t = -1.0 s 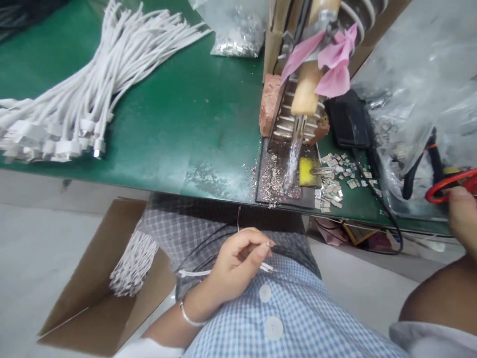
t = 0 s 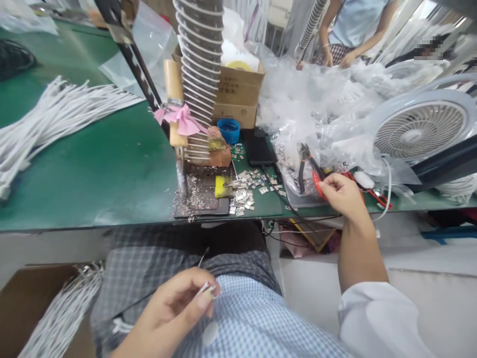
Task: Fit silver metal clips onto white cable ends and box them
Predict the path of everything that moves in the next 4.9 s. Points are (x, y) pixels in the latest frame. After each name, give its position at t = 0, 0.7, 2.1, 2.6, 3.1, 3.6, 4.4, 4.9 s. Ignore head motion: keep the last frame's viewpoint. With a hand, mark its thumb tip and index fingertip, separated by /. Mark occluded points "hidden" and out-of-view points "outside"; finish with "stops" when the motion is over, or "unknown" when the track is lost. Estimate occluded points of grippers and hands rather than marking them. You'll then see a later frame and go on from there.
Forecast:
white multi-ended cable: (204, 291) hidden (164, 258) (163, 253) (166, 258) (150, 248) (155, 244) (151, 239)
right hand: (318, 183)/(323, 188) (316, 192)/(317, 192) (176, 262)/(185, 260) (178, 249)/(184, 261) (212, 232)/(213, 244) (261, 191)/(261, 193) (194, 234)/(185, 236) (197, 229)/(185, 231)

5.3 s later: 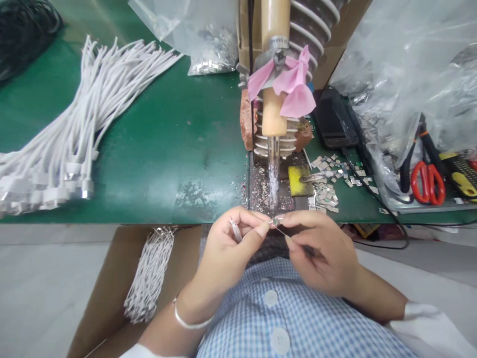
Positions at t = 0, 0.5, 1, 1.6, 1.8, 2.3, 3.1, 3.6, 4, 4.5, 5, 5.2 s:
right hand: (296, 242)/(293, 249) (295, 236)/(294, 244) (295, 235)/(293, 242) (293, 235)/(294, 244) (293, 233)/(293, 242) (292, 233)/(292, 241) (293, 235)/(291, 243) (293, 237)/(288, 245) (292, 236)/(288, 243) (293, 234)/(287, 242) (291, 236)/(286, 248) (291, 234)/(285, 244)

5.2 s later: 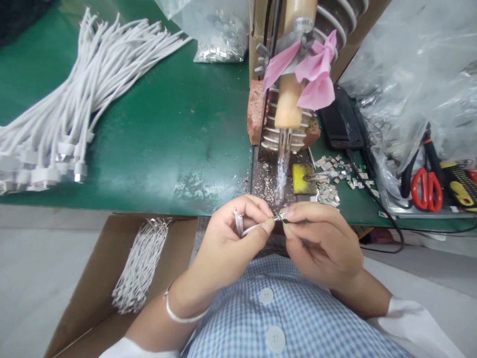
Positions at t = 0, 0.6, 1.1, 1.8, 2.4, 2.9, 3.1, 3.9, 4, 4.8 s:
white multi-ended cable: (243, 230) (259, 262) (263, 263) (265, 273) (257, 257) (252, 252) (250, 254) (246, 256) (246, 254) (240, 225)
small silver connector clip: (282, 217) (297, 291) (294, 306) (307, 305) (285, 297) (283, 284) (280, 286) (277, 290) (278, 288) (276, 245)
small silver connector clip: hidden hidden hidden hidden hidden hidden hidden (277, 241) (279, 239) (282, 212)
thin solder wire: (283, 224) hidden hidden (310, 270) (364, 180) (355, 185) (357, 186) hidden hidden (286, 221)
left hand: (273, 221)/(269, 231) (281, 262)/(261, 274) (280, 266)/(273, 267) (282, 264)/(278, 268) (273, 257)/(275, 263) (272, 248)/(267, 256) (268, 250)/(264, 256) (266, 248)/(264, 259) (266, 245)/(264, 256) (270, 215)/(267, 225)
right hand: (293, 230)/(289, 240) (297, 271)/(294, 276) (287, 256)/(287, 266) (294, 260)/(296, 274) (362, 187)/(358, 193) (353, 186)/(354, 189) (355, 184)/(356, 190) (286, 242)/(279, 246) (291, 238)/(283, 240) (296, 231)/(296, 238)

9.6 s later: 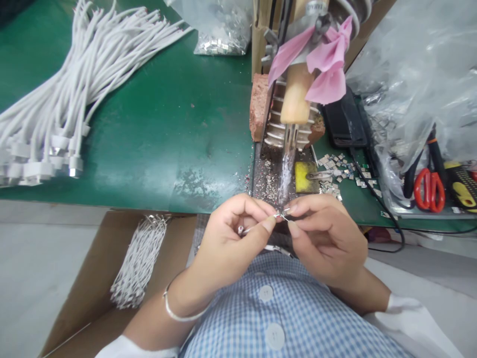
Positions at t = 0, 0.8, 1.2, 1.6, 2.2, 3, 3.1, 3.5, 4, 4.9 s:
white multi-ended cable: (243, 231) (245, 231) (251, 241) (253, 247) (248, 242) (251, 233) (251, 232) (251, 232) (252, 239) (247, 262)
small silver connector clip: (285, 252) (285, 255) (287, 272) (289, 280) (284, 274) hidden hidden hidden (292, 271) (286, 290)
small silver connector clip: (285, 213) (284, 213) (285, 229) (284, 238) (282, 231) (285, 212) (285, 212) (286, 212) (283, 220) (292, 280)
thin solder wire: (286, 220) (284, 220) (291, 229) (293, 224) (295, 217) (284, 217) (284, 217) (283, 218) hidden hidden
left hand: (274, 219)/(266, 231) (274, 220)/(266, 232) (274, 233)/(274, 243) (275, 243)/(278, 253) (270, 236)/(271, 245) (268, 226)/(271, 232) (269, 225)/(271, 232) (268, 225)/(271, 231) (267, 233)/(270, 240) (275, 244)/(252, 273)
right hand: (294, 229)/(296, 236) (293, 228)/(293, 235) (300, 235)/(299, 241) (299, 241)/(280, 237) (304, 230)/(299, 232) (292, 225)/(291, 229) (292, 225)/(291, 231) (292, 225)/(290, 233) (293, 235)/(291, 244) (310, 285)/(315, 300)

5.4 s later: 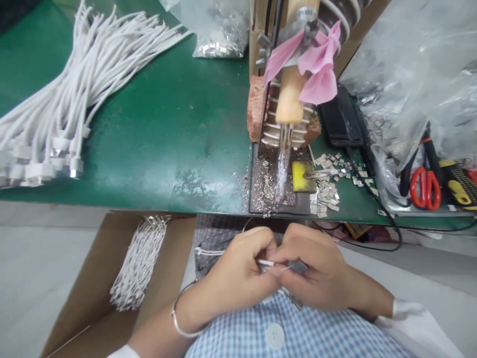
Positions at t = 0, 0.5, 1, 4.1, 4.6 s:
small silver connector clip: (297, 304) (292, 299) (288, 295) hidden hidden
small silver connector clip: (297, 284) (306, 291) (301, 289) hidden hidden
thin solder wire: (288, 267) (300, 250) hidden hidden hidden
left hand: (279, 266)/(265, 267) (276, 252)/(278, 258) (274, 252)/(275, 260) unknown
right hand: (278, 266)/(274, 268) (289, 248)/(289, 252) (293, 257)/(289, 247) (367, 177)/(355, 181) (371, 178)/(356, 182)

